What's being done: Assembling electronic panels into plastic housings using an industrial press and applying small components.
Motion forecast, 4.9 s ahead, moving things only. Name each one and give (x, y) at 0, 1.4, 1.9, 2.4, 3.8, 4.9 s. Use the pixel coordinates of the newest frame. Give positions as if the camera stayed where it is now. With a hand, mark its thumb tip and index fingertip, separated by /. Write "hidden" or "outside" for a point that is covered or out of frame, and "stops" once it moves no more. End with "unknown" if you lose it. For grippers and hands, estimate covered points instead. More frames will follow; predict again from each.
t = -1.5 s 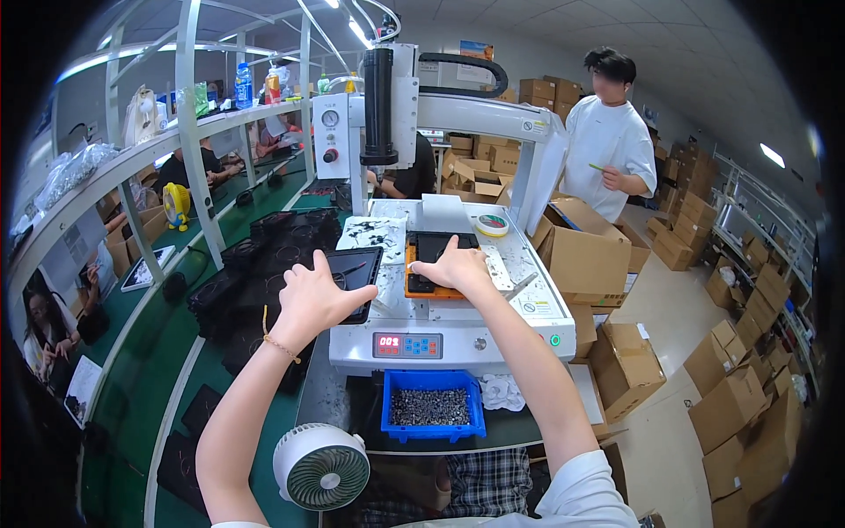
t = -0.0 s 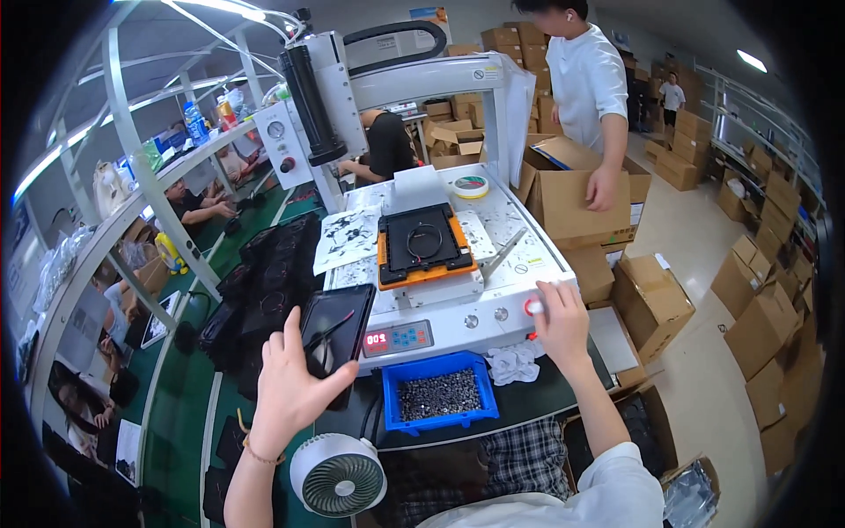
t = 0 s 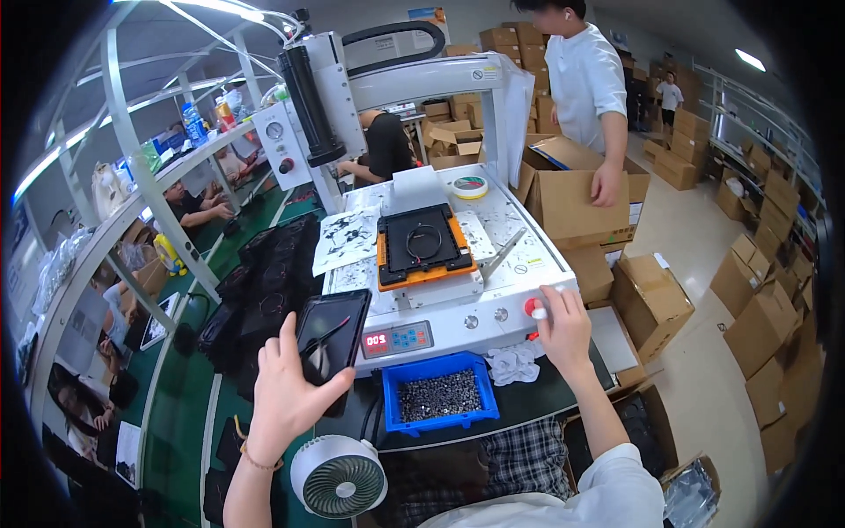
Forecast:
black panel housing with cable: (329, 335) (445, 456) (424, 436) (366, 423) (377, 436) outside
left hand: (347, 374)/(288, 316) (374, 424)/(464, 422) (379, 436)/(445, 414) (345, 450)/(374, 384) (342, 466)/(385, 396) unknown
right hand: (539, 306)/(542, 290) (490, 382)/(465, 381) (492, 434)/(474, 425) (453, 467)/(447, 448) (431, 466)/(426, 455) (471, 420)/(462, 422)

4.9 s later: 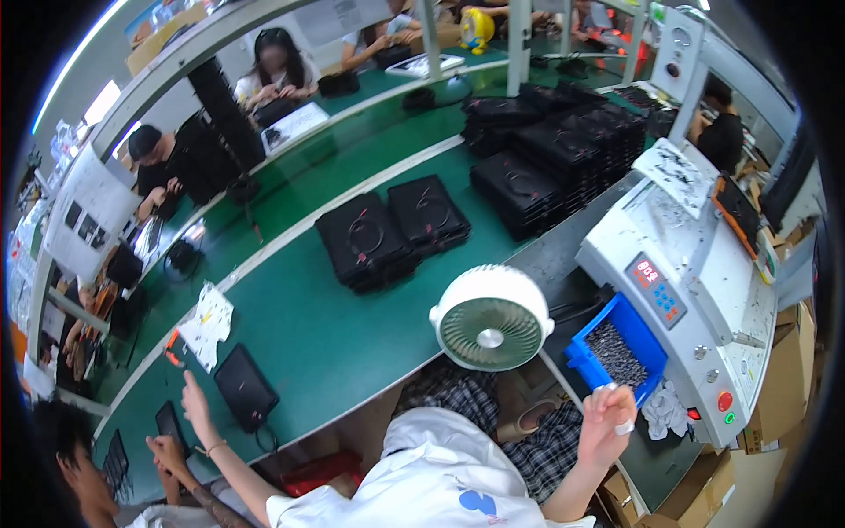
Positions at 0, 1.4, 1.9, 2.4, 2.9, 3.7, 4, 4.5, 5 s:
black panel housing with cable: (515, 181) (579, 209) (607, 293) (614, 321) stops
left hand: (195, 370)/(220, 369) (517, 209)/(536, 192) (575, 284)/(587, 257) (599, 335)/(602, 300) (601, 344)/(605, 310) (602, 343)/(604, 309) (602, 345)/(605, 310) (601, 350)/(607, 313) (601, 352)/(606, 313)
right hand: (627, 416)/(609, 404) (596, 375)/(598, 359) (621, 369)/(624, 363) (627, 412)/(634, 401) (593, 413)/(599, 396) (584, 411)/(595, 397) (576, 417)/(595, 401) (579, 418)/(599, 401) (571, 426)/(597, 402)

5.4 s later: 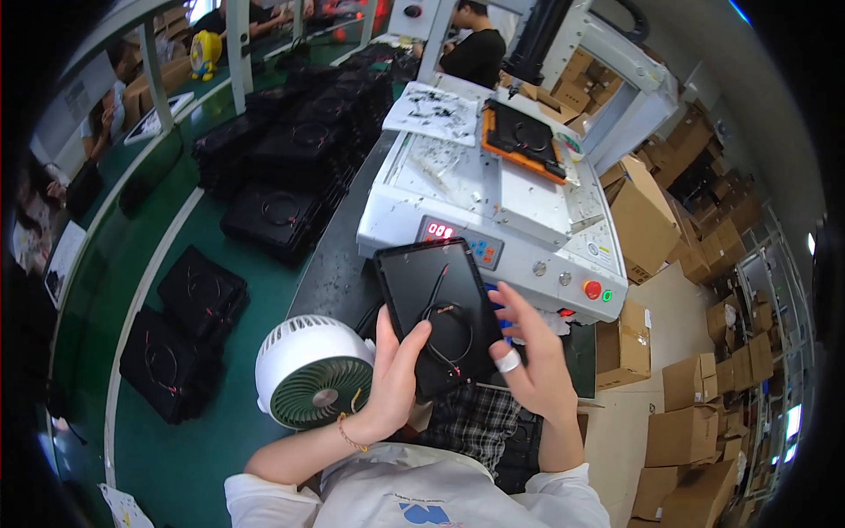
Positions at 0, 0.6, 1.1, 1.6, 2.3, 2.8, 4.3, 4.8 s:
black panel housing with cable: (524, 136) (524, 136) (537, 161) (491, 102) (414, 138) (481, 204) (461, 401) (464, 399)
black panel housing with cable: (440, 314) (571, 309) (637, 329) (619, 213) (529, 162) (539, 146) stops
left hand: (428, 325)/(422, 290) (456, 301)/(485, 266) (563, 183)/(501, 124) (526, 111)/(441, 74) (428, 158)/(357, 88) (469, 236)/(418, 131) (399, 340)/(482, 372) (408, 362)/(482, 388)
right hand: (488, 348)/(506, 286) (538, 380)/(594, 280) (603, 370)/(650, 314) (589, 243)/(631, 197) (479, 151)/(537, 141) (593, 301)/(615, 280) (523, 336)/(491, 326) (487, 393)/(492, 383)

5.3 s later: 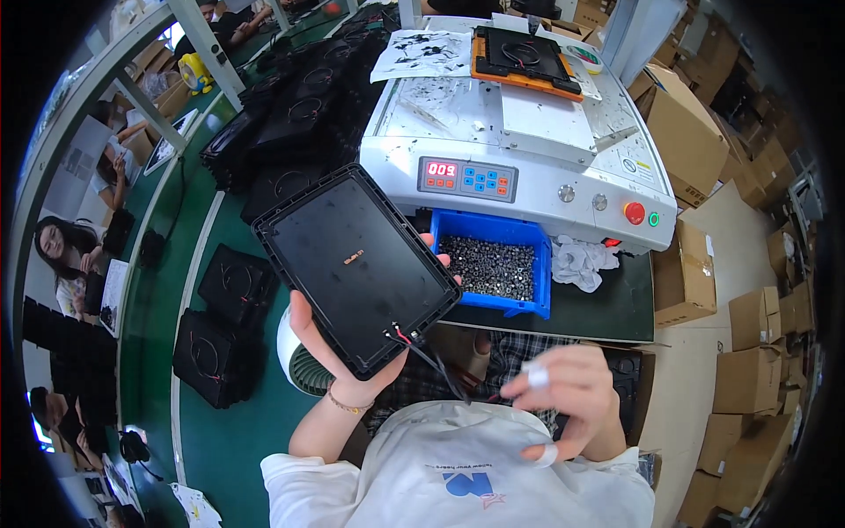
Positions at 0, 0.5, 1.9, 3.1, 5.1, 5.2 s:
black panel housing with cable: (357, 268) (370, 283) (372, 297) (378, 308) hidden hidden
black panel housing with cable: (288, 187) (288, 187) (288, 187) (288, 187) (266, 203) (278, 197)
left hand: (285, 288)/(386, 221) (299, 305)/(398, 230) (328, 340)/(409, 245) (332, 349)/(417, 254) (258, 212)/(263, 225) (255, 210)/(262, 219)
right hand: (520, 436)/(526, 405) (457, 374)/(450, 360) (442, 362)/(448, 358) (452, 354)/(465, 354) (554, 307)/(543, 306) (552, 294)/(543, 293)

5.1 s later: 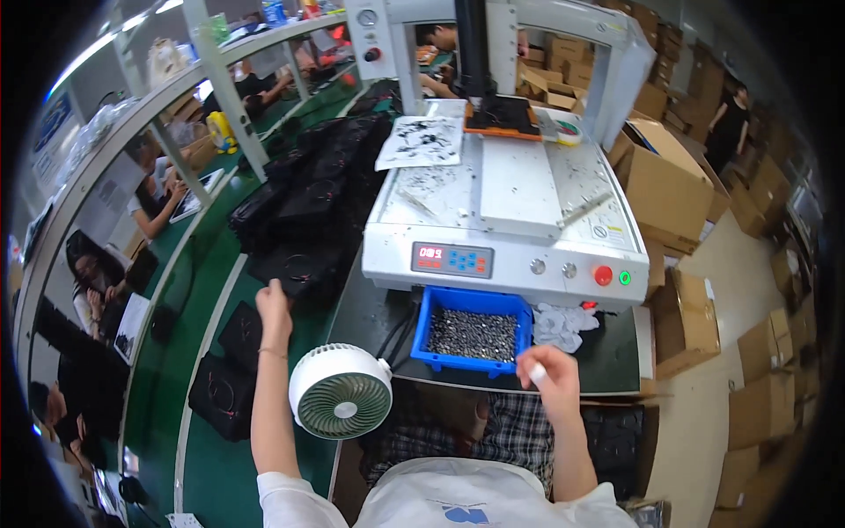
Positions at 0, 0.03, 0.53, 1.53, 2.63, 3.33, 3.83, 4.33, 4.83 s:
black panel housing with cable: (502, 115) (502, 115) (502, 115) (502, 115) (502, 115) (502, 115) (502, 115) (502, 115) (525, 168)
black panel housing with cable: (296, 268) (306, 264) (319, 275) (401, 307) (421, 321) (426, 326) (425, 320) (482, 310) (621, 281)
left hand: (287, 275)/(290, 287) (285, 273)/(290, 282) (266, 301)/(272, 291) (395, 318)/(394, 299) (421, 331)/(417, 308) (428, 334)/(424, 309) (423, 333)/(421, 306) (440, 341)/(424, 309) (549, 166)/(488, 137)
right hand: (533, 366)/(525, 366) (533, 356)/(526, 355) (499, 353)/(493, 338) (514, 339)/(510, 329) (466, 403)/(471, 380) (470, 404)/(470, 387) (471, 378)/(495, 308) (503, 378)/(518, 284) (604, 338)/(644, 256)

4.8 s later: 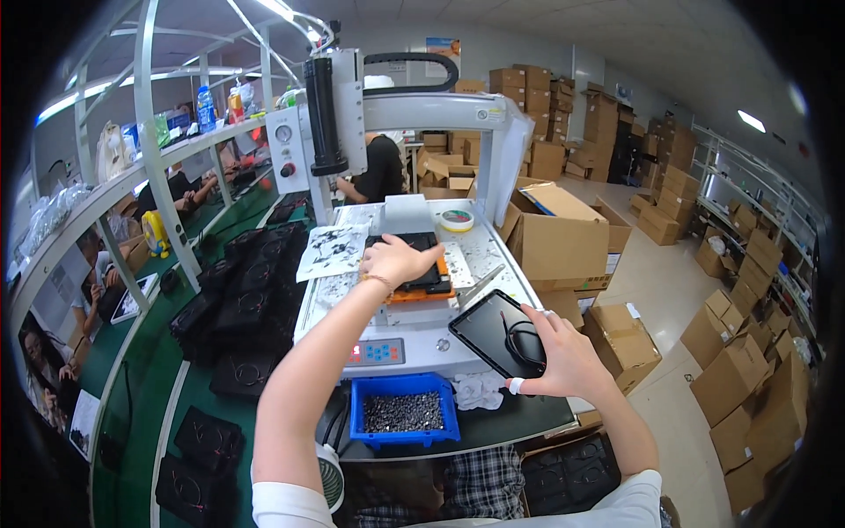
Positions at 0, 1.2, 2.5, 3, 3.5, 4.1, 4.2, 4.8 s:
black panel housing with cable: (407, 260) (304, 277) (424, 405) (402, 460) (414, 463) (325, 419) (332, 424) (331, 439)
black panel housing with cable: (502, 337) (396, 264) (394, 243) stops
left hand: (428, 253)/(373, 237) (332, 286)/(266, 248) (427, 460)/(385, 360) (322, 414)/(398, 422) (364, 440)/(442, 444) (315, 453)/(351, 394) (331, 456)/(357, 396) (307, 463)/(352, 398)
right hand: (506, 386)/(525, 307) (361, 273)/(413, 231) (483, 373)/(457, 362) (475, 402)/(441, 402) (443, 454)/(432, 439) (438, 485)/(431, 463) (419, 486)/(411, 470) (406, 494)/(410, 492)

